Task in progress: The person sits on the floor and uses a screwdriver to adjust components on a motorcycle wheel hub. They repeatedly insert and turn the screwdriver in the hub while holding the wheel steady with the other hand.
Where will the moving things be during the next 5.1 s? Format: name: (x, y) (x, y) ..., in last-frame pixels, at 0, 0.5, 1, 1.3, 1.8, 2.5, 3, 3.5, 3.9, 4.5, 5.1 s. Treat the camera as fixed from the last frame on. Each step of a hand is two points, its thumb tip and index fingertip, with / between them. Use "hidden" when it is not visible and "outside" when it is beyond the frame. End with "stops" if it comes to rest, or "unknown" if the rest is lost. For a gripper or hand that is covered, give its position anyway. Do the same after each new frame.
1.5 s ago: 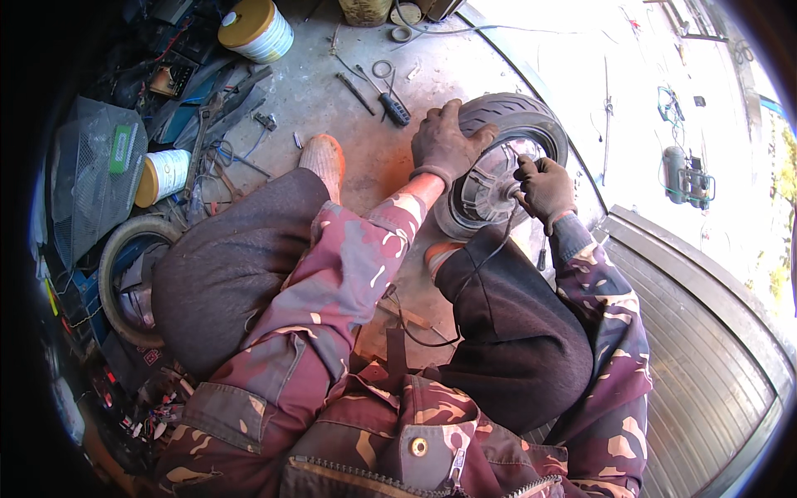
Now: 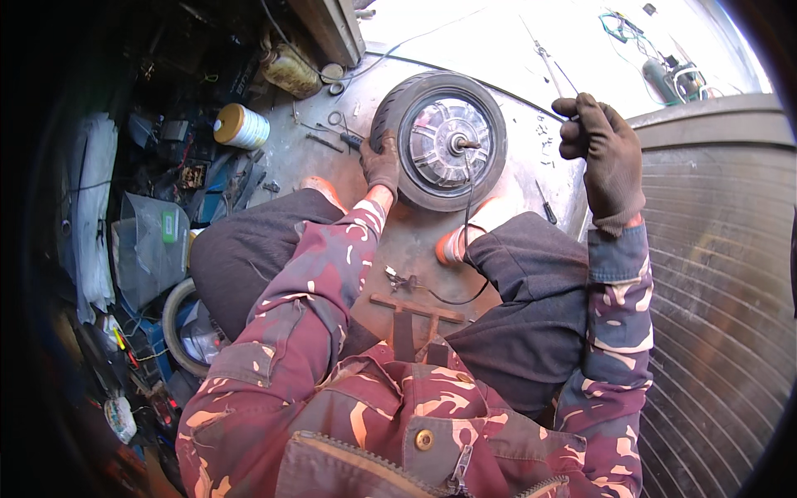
thin metal rod tool: (567, 78) (602, 78) (565, 63) (558, 53) (559, 52) (635, 100) (542, 105) (493, 113) stops
left hand: (389, 131)/(367, 137) (382, 124)/(357, 123) (406, 104)/(380, 98) (385, 123)/(363, 122) (379, 139)/(356, 141) (449, 137)/(442, 104) (405, 220)/(416, 150) (376, 183)/(371, 133) (366, 165)/(365, 118) (374, 162)/(368, 116) (371, 183)/(370, 129)
right hand: (583, 93)/(558, 106) (613, 93)/(584, 97) (580, 75)/(559, 88) (573, 67)/(551, 81) (570, 66)/(548, 77) (625, 111)/(612, 104) (579, 163)/(572, 166) (550, 149)/(555, 155) (542, 146)/(554, 152) stops

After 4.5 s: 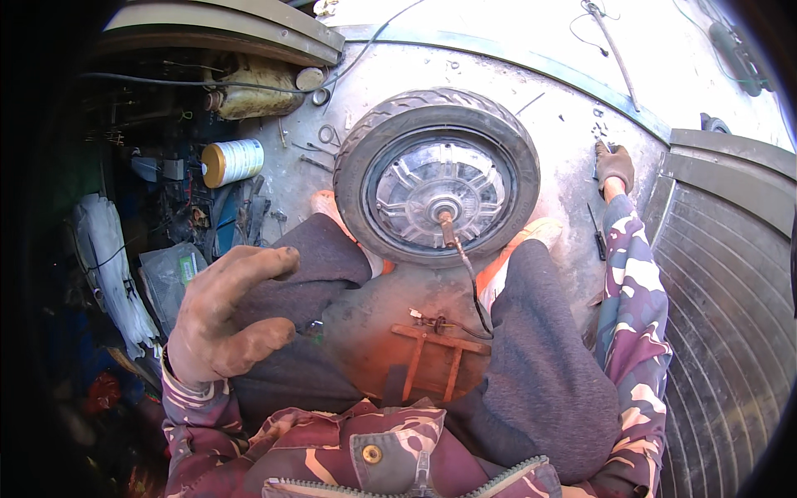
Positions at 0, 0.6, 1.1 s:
left hand: (300, 342)/(285, 256) (300, 373)/(289, 287) (311, 405)/(306, 337)
right hand: (596, 143)/(613, 149) (600, 152)/(609, 154) (630, 159)/(618, 152)

